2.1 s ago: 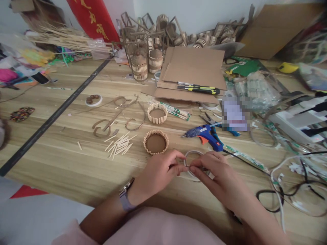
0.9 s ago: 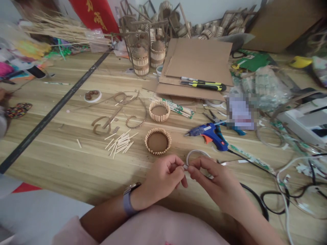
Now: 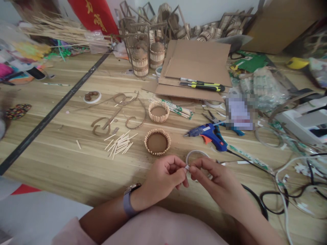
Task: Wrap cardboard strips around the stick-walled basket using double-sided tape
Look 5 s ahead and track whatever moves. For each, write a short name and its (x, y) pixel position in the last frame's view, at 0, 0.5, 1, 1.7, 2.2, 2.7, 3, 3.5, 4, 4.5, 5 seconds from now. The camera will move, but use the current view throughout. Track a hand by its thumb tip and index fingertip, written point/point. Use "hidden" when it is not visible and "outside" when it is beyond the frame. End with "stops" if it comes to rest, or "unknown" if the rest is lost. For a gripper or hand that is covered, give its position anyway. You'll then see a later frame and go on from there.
long brown cardboard strip: (189, 168) (193, 169) (189, 170) (189, 173) (207, 163) (209, 167) (199, 163) (177, 158) (178, 163) stops
left hand: (189, 172)/(184, 171) (185, 166)/(179, 167) (184, 172)/(181, 172) (184, 173)/(182, 175) (174, 159)/(166, 162) (175, 160)/(168, 163) (171, 155)/(167, 156) (189, 168)/(180, 169) (183, 168)/(181, 168) stops
right hand: (190, 166)/(193, 179) (199, 168)/(197, 167) (193, 170)/(187, 168) (192, 166)/(199, 164) unknown

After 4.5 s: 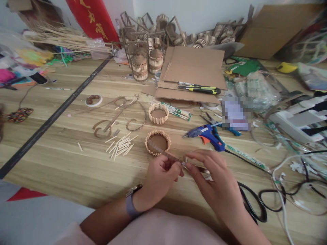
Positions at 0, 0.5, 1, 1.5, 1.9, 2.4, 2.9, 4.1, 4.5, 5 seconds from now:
left hand: (181, 164)/(178, 167) (182, 166)/(180, 168) (182, 168)/(181, 173) (182, 164)/(177, 167) (184, 170)/(184, 172) (185, 171)/(184, 173) (178, 159)/(172, 164) (181, 168)/(182, 173) (182, 168)/(181, 172) (179, 165)/(182, 172)
right hand: (191, 163)/(187, 161) (191, 165)/(185, 162) (193, 166)/(193, 162) (196, 164)/(199, 163) (195, 167)/(197, 164) (195, 166)/(197, 165) (250, 152)/(253, 153) (188, 167)/(188, 177) (191, 165)/(190, 173) (191, 166)/(190, 164)

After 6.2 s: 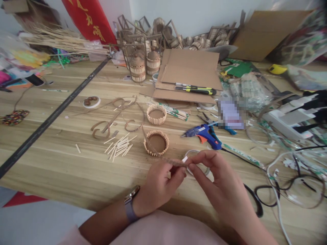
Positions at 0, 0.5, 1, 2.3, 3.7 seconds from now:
long brown cardboard strip: (171, 161) (172, 163) (170, 156) (156, 153) (156, 162)
left hand: (182, 168)/(187, 169) (182, 169)/(185, 171) (174, 157)/(178, 161) (176, 168)/(178, 173) (179, 167)/(184, 170)
right hand: (192, 164)/(195, 162) (194, 162)/(200, 161) (269, 145)/(257, 141) (185, 165)/(181, 170) (187, 165)/(191, 163)

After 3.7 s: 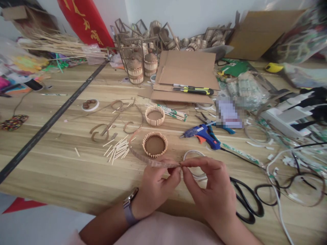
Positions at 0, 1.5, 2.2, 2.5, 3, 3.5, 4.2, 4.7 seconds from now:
round stick-walled basket with cardboard base: (155, 144) (155, 144) (155, 144) (155, 144) (163, 156) (172, 190) (181, 214) (181, 223)
long brown cardboard strip: (154, 163) (182, 175) (207, 218) (228, 194) (253, 166) (237, 196) (236, 226) (235, 216)
left hand: (177, 168)/(183, 171) (194, 189)/(190, 194) outside (178, 175)/(176, 176) (161, 163)/(159, 165) (164, 197)/(161, 193) (173, 209)/(178, 200) (194, 206)/(185, 219)
right hand: (186, 166)/(189, 164) (239, 154)/(237, 156) unknown

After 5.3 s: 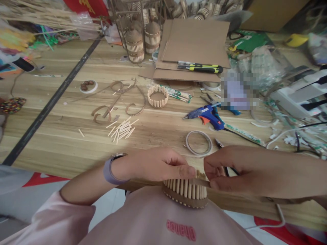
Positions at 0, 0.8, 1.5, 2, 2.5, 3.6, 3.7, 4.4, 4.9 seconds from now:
round stick-walled basket with cardboard base: (186, 189) (185, 187) (187, 174) (191, 172) (190, 166) (188, 160) (188, 161) (188, 163) (182, 172)
long brown cardboard strip: (205, 183) (202, 181) (203, 168) (218, 170) (215, 172) (216, 165) (216, 164) (214, 166) (197, 172)
left hand: (206, 182)/(183, 187) (201, 192)/(191, 190) (201, 180)/(187, 183) (192, 184)/(187, 184) (192, 177)/(188, 188) (195, 177)/(190, 181) (191, 170)/(186, 179) (186, 172)/(183, 178) (186, 184)/(178, 178)
right hand: (210, 182)/(220, 189) (203, 178)/(209, 186) (197, 162)/(205, 163) (205, 181)/(200, 177) (194, 182)/(200, 184) (193, 170)/(200, 176) (192, 170)/(200, 175) (198, 173)/(200, 168) (201, 167)/(209, 176)

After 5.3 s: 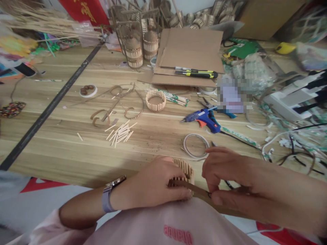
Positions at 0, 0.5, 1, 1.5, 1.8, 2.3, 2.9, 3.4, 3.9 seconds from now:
round stick-walled basket with cardboard base: (179, 176) (180, 179) (183, 179) (185, 182) (186, 171) (184, 166) (185, 164) stops
long brown cardboard strip: (199, 193) (198, 182) (195, 183) (194, 186) (191, 176) (191, 171) (192, 180) stops
left hand: (194, 196)/(181, 194) (195, 197)/(179, 194) (198, 188)/(175, 195) (195, 192)/(172, 195) (189, 181)/(189, 180) (188, 173)/(179, 181) (194, 183)/(190, 186) (192, 183)/(190, 186) (190, 180)/(188, 185)
right hand: (210, 194)/(216, 204) (208, 176)/(215, 185) (196, 172)/(201, 182) (198, 175)/(190, 172) (193, 171)/(194, 180) (197, 168)/(193, 166) (198, 172)/(193, 179) stops

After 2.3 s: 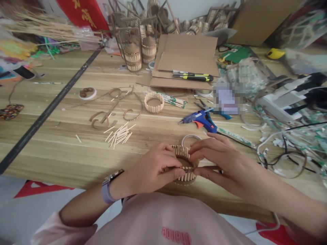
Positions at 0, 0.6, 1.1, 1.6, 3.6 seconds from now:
round stick-walled basket with cardboard base: (181, 165) (182, 163) (182, 162) (184, 164) (180, 149)
long brown cardboard strip: (188, 170) (189, 179) (189, 178) (189, 179) (198, 184)
left hand: (185, 173)/(177, 180) (191, 181)/(188, 185) (189, 181)/(187, 185) (187, 179)/(186, 184) (172, 168)/(181, 168)
right hand: (194, 167)/(191, 165) (195, 170)/(190, 178) (195, 171)/(191, 177) (194, 169)/(191, 177) (225, 192)/(208, 192)

